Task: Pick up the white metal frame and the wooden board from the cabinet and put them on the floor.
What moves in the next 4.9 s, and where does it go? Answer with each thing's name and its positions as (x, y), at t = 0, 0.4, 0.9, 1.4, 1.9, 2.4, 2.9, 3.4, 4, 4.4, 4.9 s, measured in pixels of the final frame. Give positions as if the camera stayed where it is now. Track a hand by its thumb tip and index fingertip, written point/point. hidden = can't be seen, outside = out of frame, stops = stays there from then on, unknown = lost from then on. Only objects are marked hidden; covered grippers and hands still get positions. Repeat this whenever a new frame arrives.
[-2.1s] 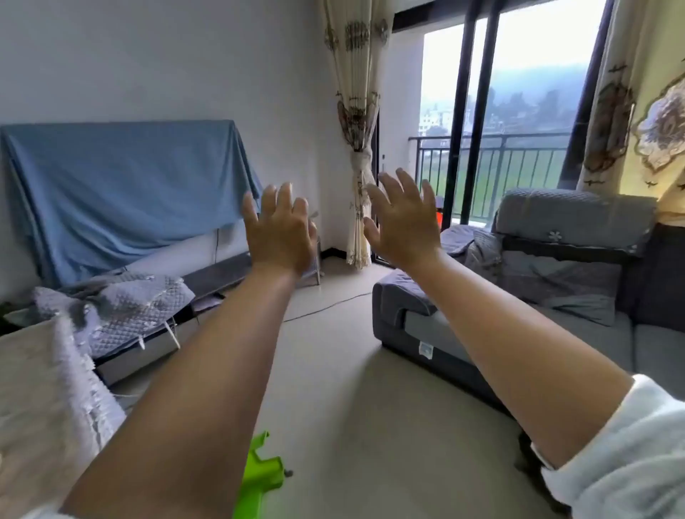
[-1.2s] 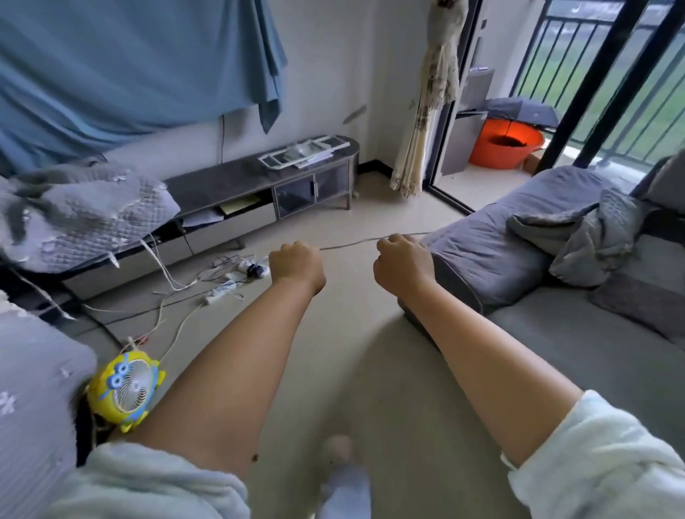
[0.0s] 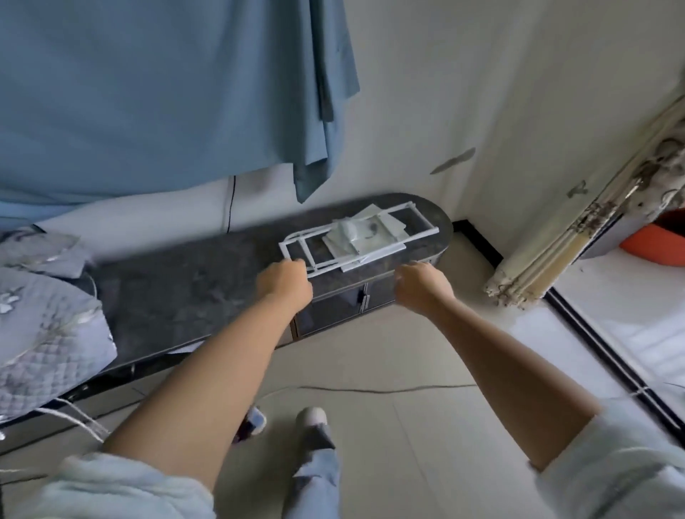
clear plastic bag of screws: (359, 231) (359, 231) (359, 231) (356, 232) (345, 256) (299, 274) (292, 286) (303, 355) outside outside outside
white metal ladder frame: (361, 238) (361, 238) (361, 238) (361, 238) (361, 238) (363, 235) (357, 225) (285, 317) outside outside outside
left hand: (302, 274)/(296, 270) (305, 235)/(302, 236) (314, 252)/(309, 253) (316, 272)/(311, 267) (336, 260)/(330, 256) (292, 271)/(294, 272) (288, 273)/(283, 285) (287, 357)/(283, 361) outside outside outside
right hand: (403, 279)/(398, 276) (377, 230)/(371, 231) (354, 235)/(355, 230) (351, 237)/(346, 236) (349, 247)/(347, 253) (354, 262)/(352, 259) (360, 249)/(353, 238) (294, 306)/(292, 298) outside outside outside

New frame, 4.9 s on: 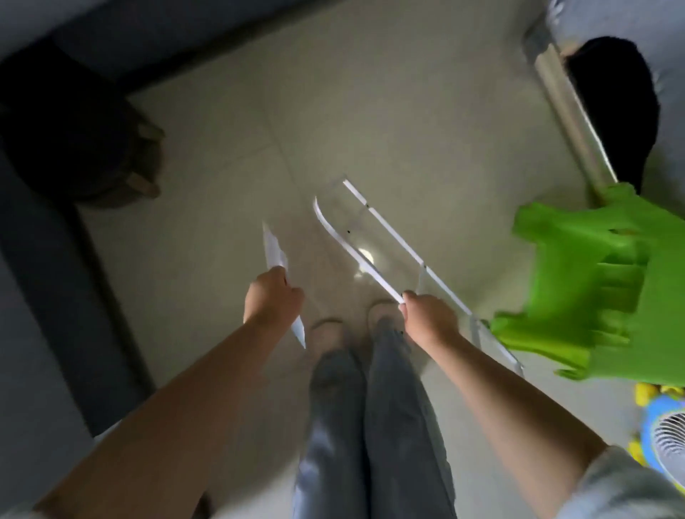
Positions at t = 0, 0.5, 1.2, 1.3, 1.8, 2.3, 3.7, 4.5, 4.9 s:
clear plastic bag of screws: (280, 273) (316, 245) (345, 230) stops
white metal ladder frame: (417, 280) (410, 244) stops
left hand: (287, 291)/(286, 295) (303, 248)/(303, 247) (369, 262)/(366, 260) (383, 256)/(383, 258) (510, 323)/(532, 322) outside outside outside outside
right hand: (404, 300)/(407, 299) (379, 248)/(381, 249) (411, 290)/(412, 274) (424, 295)/(423, 278) (575, 392)/(582, 372) outside outside outside outside

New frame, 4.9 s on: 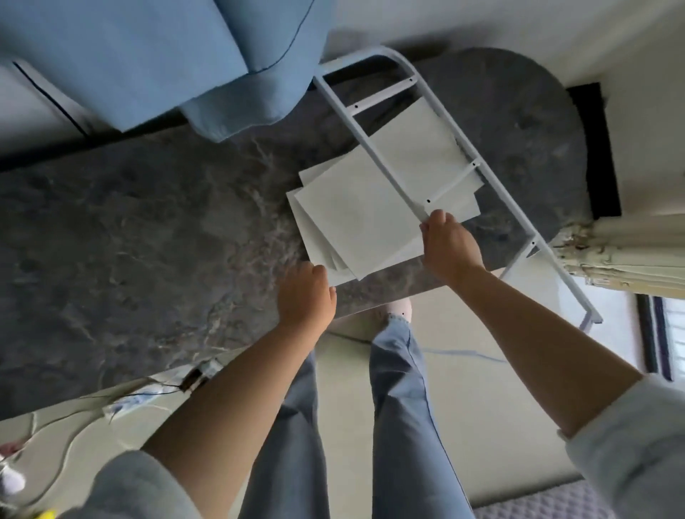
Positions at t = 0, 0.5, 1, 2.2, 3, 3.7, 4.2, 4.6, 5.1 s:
white metal ladder frame: (460, 193) (469, 175) (477, 175) outside outside outside outside outside outside
small white wooden board: (387, 187) (384, 190) (389, 187) outside outside outside outside outside outside
left hand: (330, 278)/(317, 274) (362, 259)/(345, 270) (359, 269)/(334, 241) outside outside outside outside outside outside
right hand: (424, 220)/(434, 222) (442, 214)/(448, 212) (441, 220)/(443, 212) outside outside outside outside outside outside

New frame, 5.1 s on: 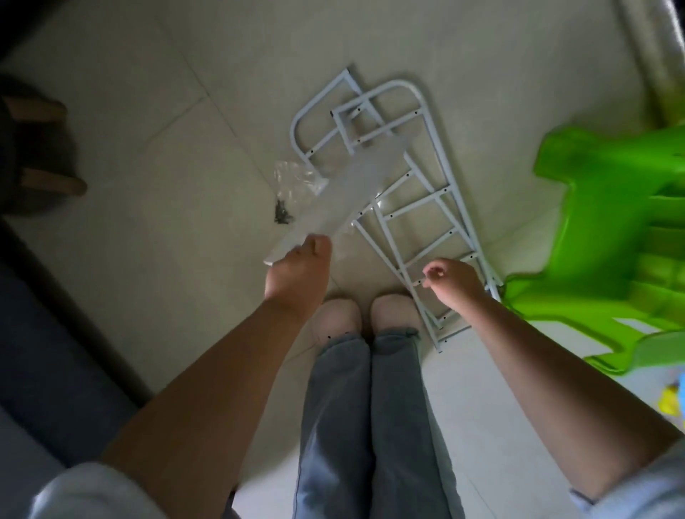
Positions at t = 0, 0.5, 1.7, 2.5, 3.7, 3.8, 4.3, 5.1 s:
small white wooden board: (337, 203) (489, 193) hidden hidden hidden hidden hidden hidden
left hand: (300, 293)/(307, 255) (387, 273)/(393, 256) outside outside outside outside outside outside
right hand: (432, 268)/(425, 274) (500, 315)/(491, 310) outside outside outside outside outside outside

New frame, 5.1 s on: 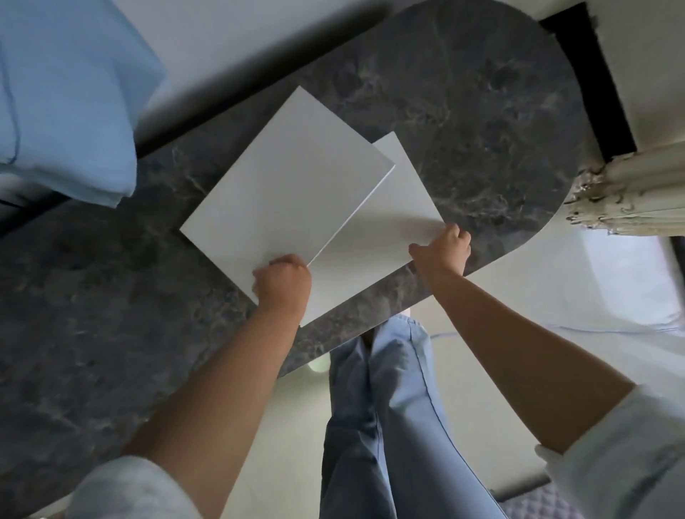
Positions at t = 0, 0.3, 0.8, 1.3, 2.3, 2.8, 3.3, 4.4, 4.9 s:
white wooden board: (287, 193) (284, 200) (278, 201) (270, 198) (291, 220) (303, 231) (300, 220) outside outside
white wooden board: (359, 230) (359, 232) (353, 237) (348, 245) (382, 305) (380, 307) (380, 306) outside outside
left hand: (276, 273)/(269, 252) (278, 275)/(273, 253) (270, 279)/(269, 262) (251, 329)/(252, 299) (290, 295)/(293, 243) (301, 304)/(298, 251) (296, 342)/(275, 310) outside outside
right hand: (416, 244)/(445, 228) (439, 236)/(443, 230) (442, 251)/(428, 242) (425, 259)/(419, 258) (420, 317)/(472, 287) (423, 314)/(449, 283) (439, 324)/(446, 308) outside outside

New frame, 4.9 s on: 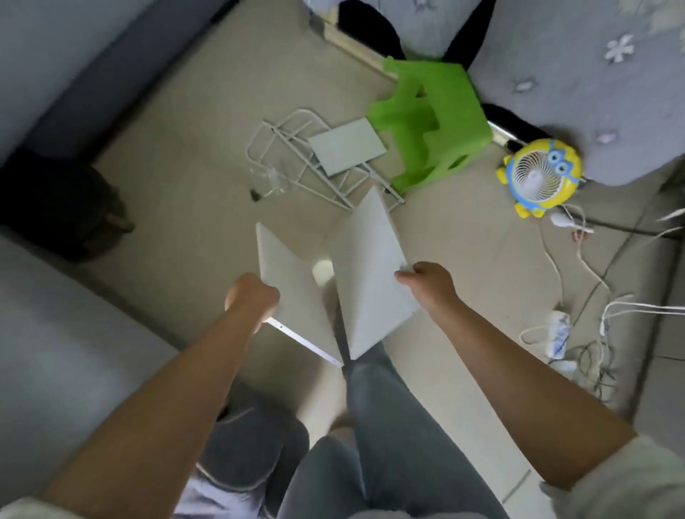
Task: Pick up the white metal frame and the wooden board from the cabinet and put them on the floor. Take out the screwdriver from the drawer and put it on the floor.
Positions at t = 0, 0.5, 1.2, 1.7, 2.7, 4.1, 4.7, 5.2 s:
white wooden board: (296, 294) (217, 118) (270, 36) (296, 39) (322, 123) (333, 110) hidden hidden
white wooden board: (371, 273) (270, 61) outside (315, 0) (323, 111) (336, 117) hidden hidden
left hand: (264, 296)/(259, 294) (200, 152)/(199, 155) (243, 66)/(252, 68) (275, 62)/(280, 61) (313, 131)/(305, 130) (337, 173)/(343, 181) (476, 240)/(480, 253) outside
right hand: (398, 277)/(422, 283) (321, 121)/(328, 127) (311, 101)/(306, 112) (314, 103)/(310, 98) (328, 162)/(323, 167) (334, 215)/(341, 221) (465, 315)/(473, 321) outside/(682, 452)

